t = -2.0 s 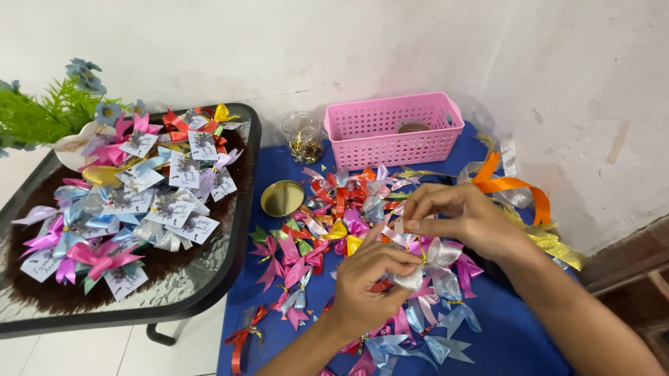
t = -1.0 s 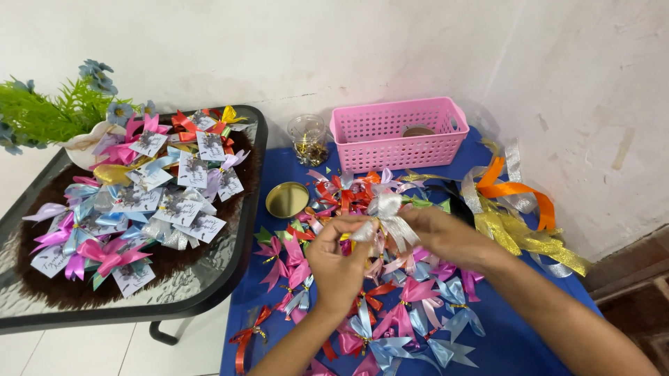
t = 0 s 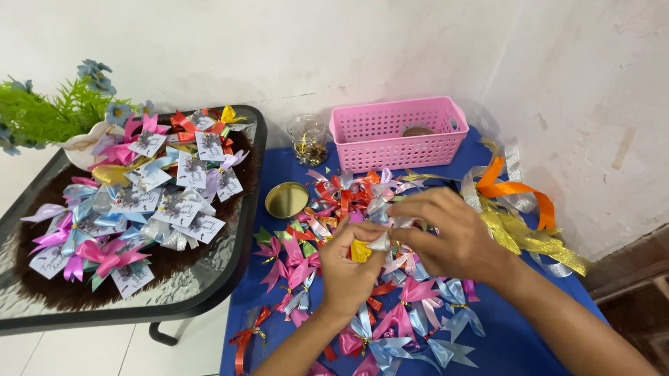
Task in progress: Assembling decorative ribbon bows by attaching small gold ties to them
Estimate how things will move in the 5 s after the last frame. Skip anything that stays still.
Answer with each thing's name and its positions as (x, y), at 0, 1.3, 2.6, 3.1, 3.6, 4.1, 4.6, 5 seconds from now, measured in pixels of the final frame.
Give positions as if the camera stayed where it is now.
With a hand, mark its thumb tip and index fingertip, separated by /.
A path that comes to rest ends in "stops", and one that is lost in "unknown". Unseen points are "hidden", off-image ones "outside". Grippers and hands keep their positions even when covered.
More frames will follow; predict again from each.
silver ribbon bow: (387, 232) (408, 257) (383, 216) (384, 216) (383, 214) (380, 216) (381, 215) (377, 218)
left hand: (386, 248)/(381, 244) (404, 267)/(399, 269) (363, 243)/(365, 228) (378, 230)/(372, 230) (379, 227)/(374, 230) (375, 227)/(374, 222) (376, 223)/(374, 221) (369, 225)/(370, 226)
right hand: (402, 235)/(396, 233) (405, 238)/(404, 237) (382, 236)/(379, 228) (383, 230)/(383, 208) (390, 217)/(391, 213) (382, 224)/(383, 209) (374, 234)/(389, 185) (373, 236)/(389, 199)

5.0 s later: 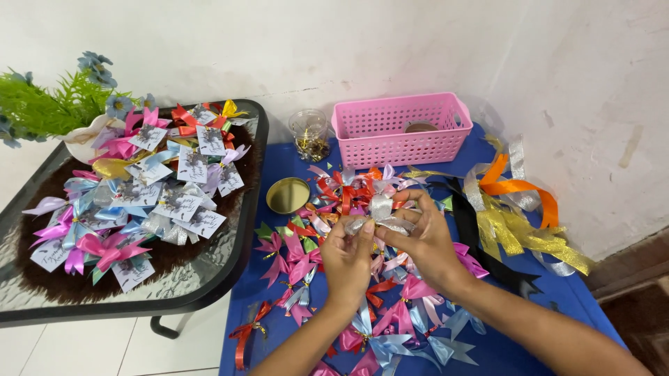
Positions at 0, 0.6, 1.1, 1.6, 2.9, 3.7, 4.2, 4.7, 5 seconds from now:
silver ribbon bow: (378, 216) (377, 217) (338, 198) (339, 192) (341, 185) (351, 186) (360, 193) (364, 197) (369, 202)
white printed gift tag: hidden hidden hidden hidden hidden (393, 131) (377, 222) (378, 224) (384, 218)
left hand: (371, 223)/(372, 224) (369, 222)/(369, 226) (332, 202)/(329, 204) (335, 199)/(331, 198) (334, 196)/(331, 192) (342, 199)/(335, 196) (353, 210)/(349, 204) (357, 215)/(355, 208) (359, 221)/(362, 213)
right hand: (374, 234)/(391, 197) (370, 233)/(388, 205) (406, 126)/(405, 118) (387, 143)/(389, 133) (387, 141)/(386, 131) (390, 135)/(396, 118) (391, 224)/(383, 208) (391, 226)/(388, 212) (392, 228)/(397, 210)

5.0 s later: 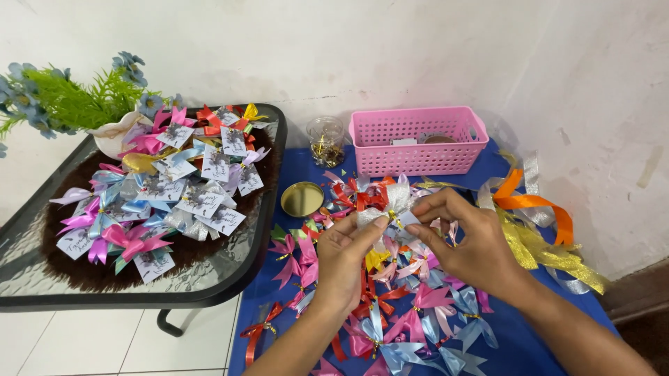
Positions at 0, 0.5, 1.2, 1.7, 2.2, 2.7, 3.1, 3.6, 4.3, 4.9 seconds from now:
silver ribbon bow: (391, 207) (398, 209) (392, 214) (394, 224) (401, 236) (400, 237) (394, 235) stops
white printed gift tag: (406, 223) (408, 229) (405, 236) (417, 249) (417, 254) (417, 254) (410, 250) (409, 245) stops
left hand: (380, 225)/(382, 218) (390, 228)/(391, 221) (392, 230)/(391, 226) (403, 243)/(399, 236) (407, 249)/(407, 246) (406, 251)/(405, 241) (398, 239)/(400, 237) (391, 234)/(394, 232) (396, 240)/(400, 235) (394, 243)/(395, 234)
right hand: (412, 233)/(419, 216) (416, 219)/(405, 204) (412, 222)/(403, 208) (414, 223)/(409, 228) (415, 233)/(414, 235) (415, 235)/(420, 239) (409, 233)/(408, 234) (409, 229)/(403, 230) (412, 229)/(407, 235) (418, 232)/(411, 224)

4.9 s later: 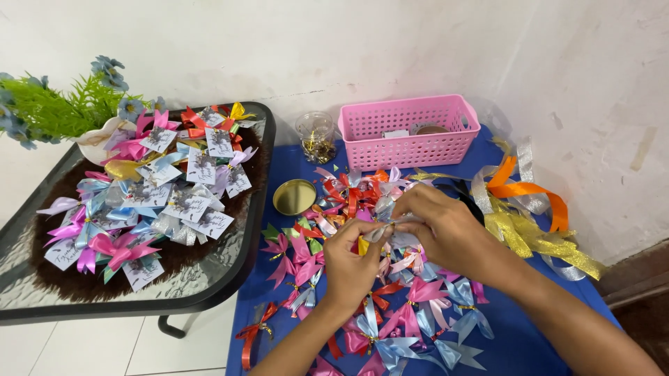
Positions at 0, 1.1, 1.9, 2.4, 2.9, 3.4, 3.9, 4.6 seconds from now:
silver ribbon bow: (383, 225) (374, 201) (387, 173) (354, 151) (187, 94) hidden hidden hidden
white printed gift tag: (403, 239) (384, 217) (404, 177) (370, 150) (204, 96) hidden hidden hidden
left hand: (385, 237)/(385, 229) (362, 212)/(354, 197) (428, 371)/outside (440, 329)/(393, 336) (378, 255)/(348, 283) (365, 249)/(337, 275) (340, 201)/(325, 229) (349, 206)/(335, 232)
right hand: (408, 226)/(399, 218) (400, 228)/(393, 176) (415, 191)/(417, 150) (384, 166)/(386, 145) (213, 102)/(215, 99) (225, 99)/(214, 92) (410, 187)/(409, 180) (413, 187)/(394, 184)

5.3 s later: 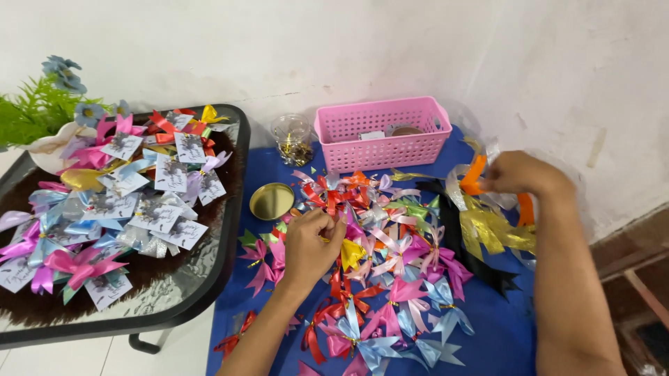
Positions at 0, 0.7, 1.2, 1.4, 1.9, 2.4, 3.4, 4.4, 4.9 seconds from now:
silver ribbon strip: (455, 186) (497, 139) (495, 168) (479, 195) hidden hidden hidden hidden hidden
gold ribbon strip: (408, 175) (408, 175) (408, 175) (408, 175) (449, 151) (545, 126) hidden hidden hidden
left hand: (342, 221)/(326, 242) (352, 229)/(335, 249) (350, 230)/(335, 250) (351, 230)/(336, 250) (351, 229)/(337, 254) (352, 238)/(342, 250) (383, 260)/(374, 247) stops
right hand: (487, 189)/(492, 184) (517, 138)/(517, 131) (519, 175)/(520, 162) (492, 199)/(475, 159) (469, 164)/(465, 156) (556, 116)/(552, 100) (391, 132)/(391, 127) (373, 132)/(373, 130) (371, 148)/(369, 141)

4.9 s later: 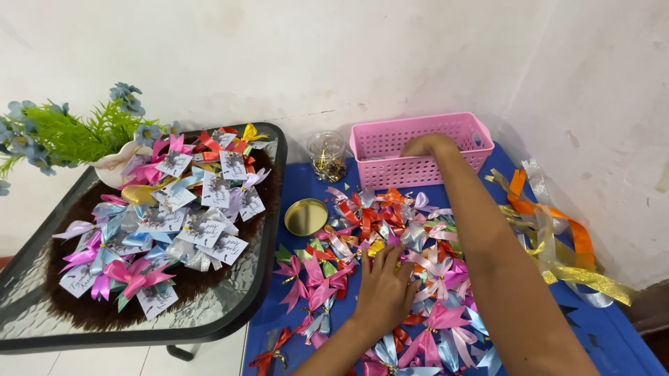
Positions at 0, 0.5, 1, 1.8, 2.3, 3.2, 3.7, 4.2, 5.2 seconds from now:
gold ribbon strip: (587, 279) (587, 279) (542, 240) (574, 197) (607, 167) (501, 279) (418, 238) (415, 243) (426, 249)
left hand: (418, 282)/(412, 263) (418, 279)/(411, 262) (407, 260)/(401, 253) (413, 267)/(415, 263) (411, 269)/(414, 262) (447, 296)/(429, 248) (397, 224)/(402, 225) (395, 235)/(392, 222) (414, 244)/(404, 246)
right hand: (405, 165)/(403, 158) (419, 129)/(416, 126) (516, 231)/(518, 222) (570, 152)/(557, 143) (598, 143)/(588, 123) (473, 203)/(478, 196) (430, 200)/(423, 192) (424, 238)/(421, 230) (420, 252)/(431, 228)

